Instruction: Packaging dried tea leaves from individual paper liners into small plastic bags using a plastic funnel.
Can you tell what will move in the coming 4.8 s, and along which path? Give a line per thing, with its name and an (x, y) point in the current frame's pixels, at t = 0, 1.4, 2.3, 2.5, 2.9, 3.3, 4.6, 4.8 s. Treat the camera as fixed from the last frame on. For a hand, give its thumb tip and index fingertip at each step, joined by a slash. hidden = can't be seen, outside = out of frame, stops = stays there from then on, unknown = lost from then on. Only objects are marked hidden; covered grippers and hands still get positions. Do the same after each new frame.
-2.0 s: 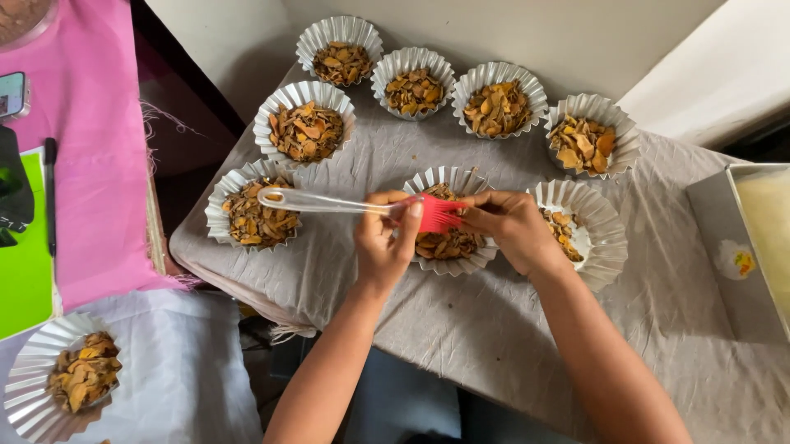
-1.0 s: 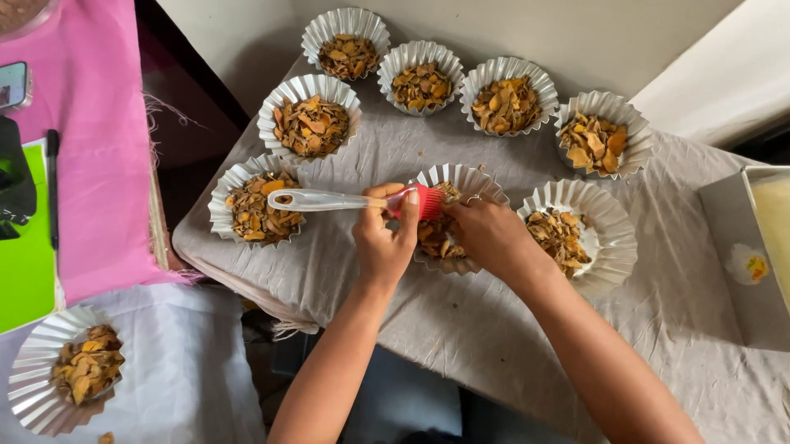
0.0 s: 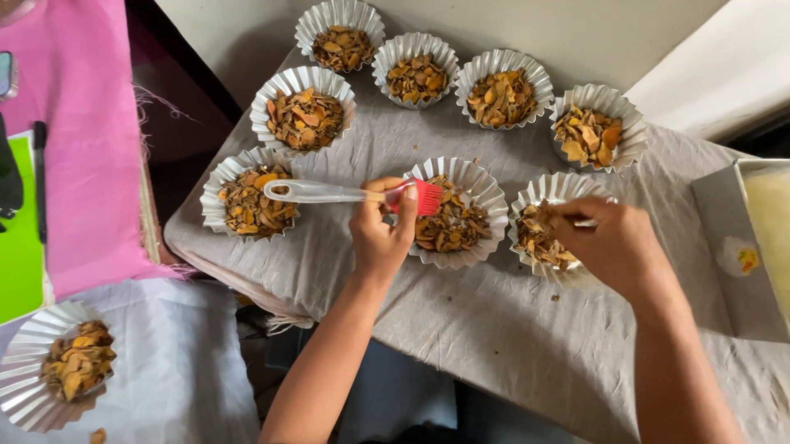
red silicone brush with clear handle: (355, 195) (344, 204) (342, 197) (350, 195) (352, 200) (358, 213) (364, 208) (352, 206)
left hand: (412, 194)/(404, 187) (411, 197)/(399, 191) (395, 182)/(384, 176) (398, 181)/(387, 174) (404, 190)/(393, 181) (424, 201)/(412, 192) (427, 201)/(416, 193) (417, 199)/(408, 191)
right hand: (550, 226)/(545, 215) (455, 203)/(455, 196) (470, 218)/(469, 186) (446, 245)/(425, 191) (458, 218)/(458, 209) (458, 208)/(460, 197) (457, 214)/(457, 194) (452, 217)/(456, 201)

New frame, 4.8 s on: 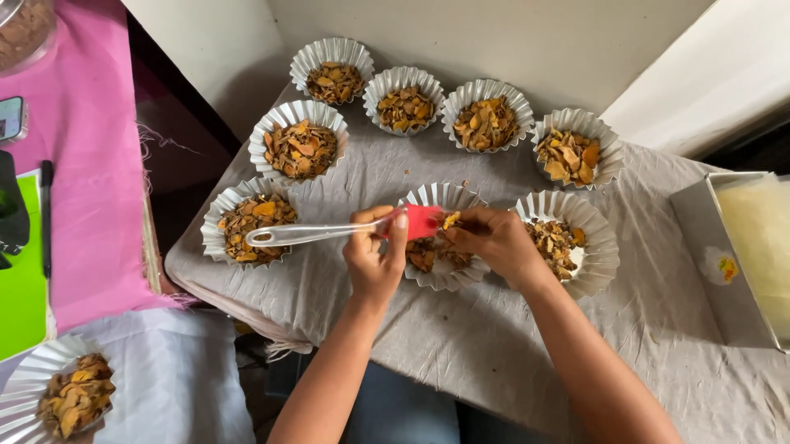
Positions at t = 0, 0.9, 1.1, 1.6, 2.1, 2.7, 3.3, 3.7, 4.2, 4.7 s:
red silicone brush with clear handle: (347, 229) (350, 221) (345, 222) (377, 226) (372, 217) (340, 237) (359, 221) (364, 218) (355, 219) (359, 240)
left hand: (409, 221)/(400, 214) (405, 216)/(396, 211) (396, 209)/(388, 203) (422, 223)/(414, 219) (411, 218)/(403, 213) (402, 220)/(394, 216) (410, 217)/(401, 210) (408, 215)/(398, 207) (397, 211)/(386, 203) (420, 230)/(411, 220)
right hand: (443, 236)/(446, 222) (546, 241)/(550, 211) (492, 250)/(491, 224) (444, 264)/(450, 239) (442, 254)/(442, 234) (450, 227)/(446, 211) (541, 242)/(546, 203) (458, 251)/(458, 232) (427, 260)/(426, 235) (449, 226)/(446, 221)

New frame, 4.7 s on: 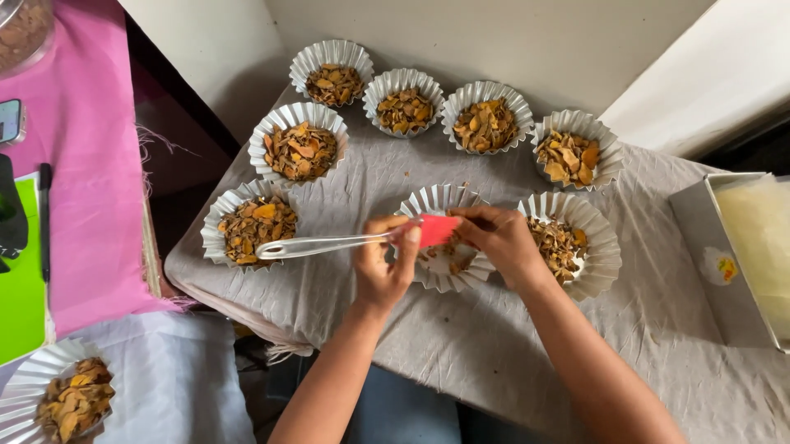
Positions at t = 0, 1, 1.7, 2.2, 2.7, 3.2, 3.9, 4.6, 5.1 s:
red silicone brush with clear handle: (360, 241) (364, 227) (388, 227) (382, 222) (381, 221) (381, 223) (362, 233) (426, 195) (365, 198)
left hand: (421, 231)/(411, 221) (406, 214)/(399, 206) (416, 218)/(411, 212) (411, 215)/(403, 207) (411, 216)/(403, 208) (411, 217)/(402, 209) (416, 223)/(411, 218) (450, 224)/(430, 226) (423, 201)/(409, 198)
right hand: (449, 227)/(447, 221) (469, 250)/(466, 222) (460, 257)/(448, 250) (442, 255)/(434, 245) (448, 268)/(442, 243) (428, 278)/(431, 269) (478, 219)/(477, 214) (534, 242)/(528, 229) (496, 235)/(494, 219)

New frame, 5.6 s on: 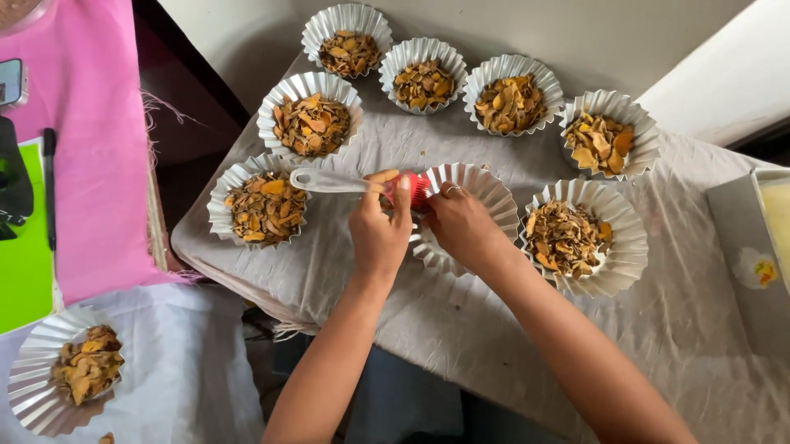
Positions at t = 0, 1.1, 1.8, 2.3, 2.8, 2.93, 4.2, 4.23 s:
red silicone brush with clear handle: (362, 186) (372, 190) (373, 155) (421, 145) (442, 115) (438, 118) (422, 139) (422, 139)
fluted silver paper bowl: (463, 220) (463, 220) (444, 185) (446, 186) (433, 187) (426, 187) (409, 181) (409, 181)
fluted silver paper bowl: (584, 238) (584, 238) (626, 249) (630, 254) (638, 251) stops
bunch of clear plastic bags: (776, 234) (776, 234) (776, 234) (776, 234) (776, 234) (776, 234) outside outside
left hand: (407, 179)/(397, 172) (420, 191)/(414, 182) (413, 156)/(408, 146) (449, 160)/(445, 153) (430, 152)/(412, 111) (444, 143)/(409, 111) (445, 244)/(436, 194) (446, 244)/(436, 196)
right hand: (426, 219)/(431, 213) (572, 218)/(572, 207) (626, 317)/(625, 295) (625, 326)/(626, 301) (617, 327)/(625, 298) (618, 326)/(626, 297) outside outside

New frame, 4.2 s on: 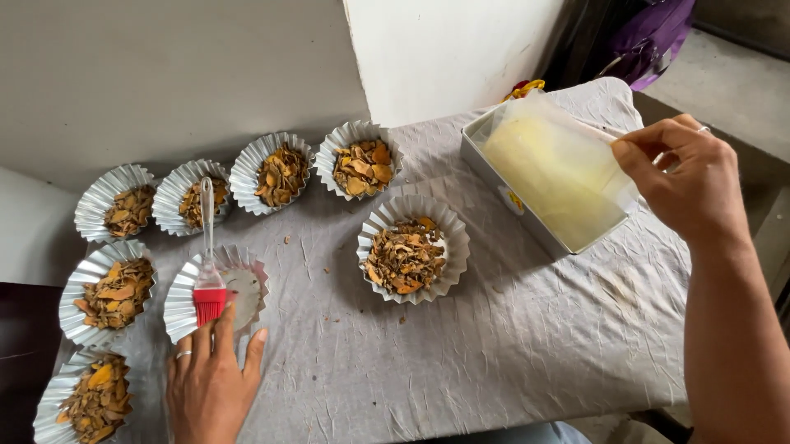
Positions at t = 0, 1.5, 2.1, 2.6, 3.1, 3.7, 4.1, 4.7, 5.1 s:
bunch of clear plastic bags: (564, 163) (554, 170) (584, 126) (554, 166) (547, 166) (567, 149) (566, 148) (551, 160) (551, 154)
left hand: (262, 338)/(230, 303) (264, 359)/(239, 334) (267, 364)/(242, 341) (271, 365)/(248, 342) (266, 365)/(243, 345) (268, 362)/(247, 343) (267, 363)/(245, 344) (264, 365)/(242, 346) (259, 368)/(238, 350)
right hand: (621, 149)/(620, 148) (592, 187)/(586, 185) (646, 134)/(650, 137) (590, 156)/(582, 154) (548, 142)/(554, 150) (598, 124)/(627, 114) (614, 113)/(606, 111) (577, 143)/(582, 147) (548, 99)/(551, 111)

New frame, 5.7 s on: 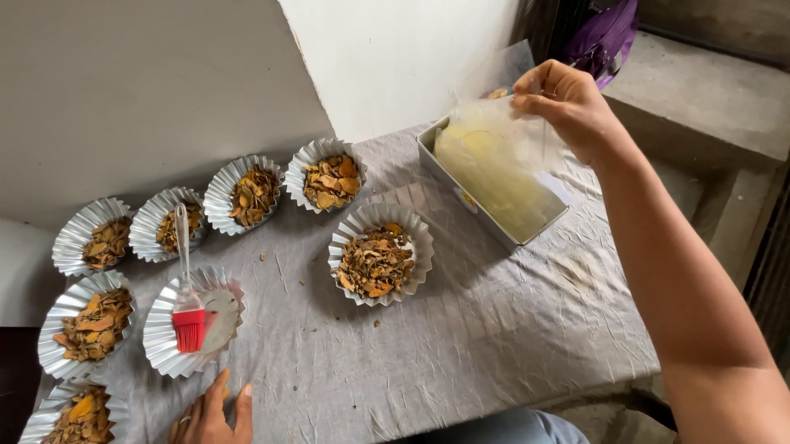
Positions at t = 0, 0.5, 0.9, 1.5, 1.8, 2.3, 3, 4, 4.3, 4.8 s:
small clear plastic bag: hidden hidden (538, 157) (549, 112) (443, 275) (442, 275) (418, 295) (383, 247) stops
left hand: (247, 387)/(225, 372) (239, 392)/(219, 376) (248, 388)/(226, 370) (252, 383)/(238, 372) (404, 311)/(406, 298) (435, 346)/(398, 276) (392, 338)/(394, 294) (343, 306)/(352, 268) (340, 291)/(346, 259) (338, 279)/(346, 266)
right hand: (513, 102)/(519, 94) (519, 166)/(536, 162) (534, 207)/(551, 204) (637, 122)/(655, 120) (502, 247)/(499, 245) (417, 350)/(431, 213) (407, 316)/(408, 254) (381, 280)/(368, 217) (385, 283)/(375, 216) (392, 287)/(381, 216)

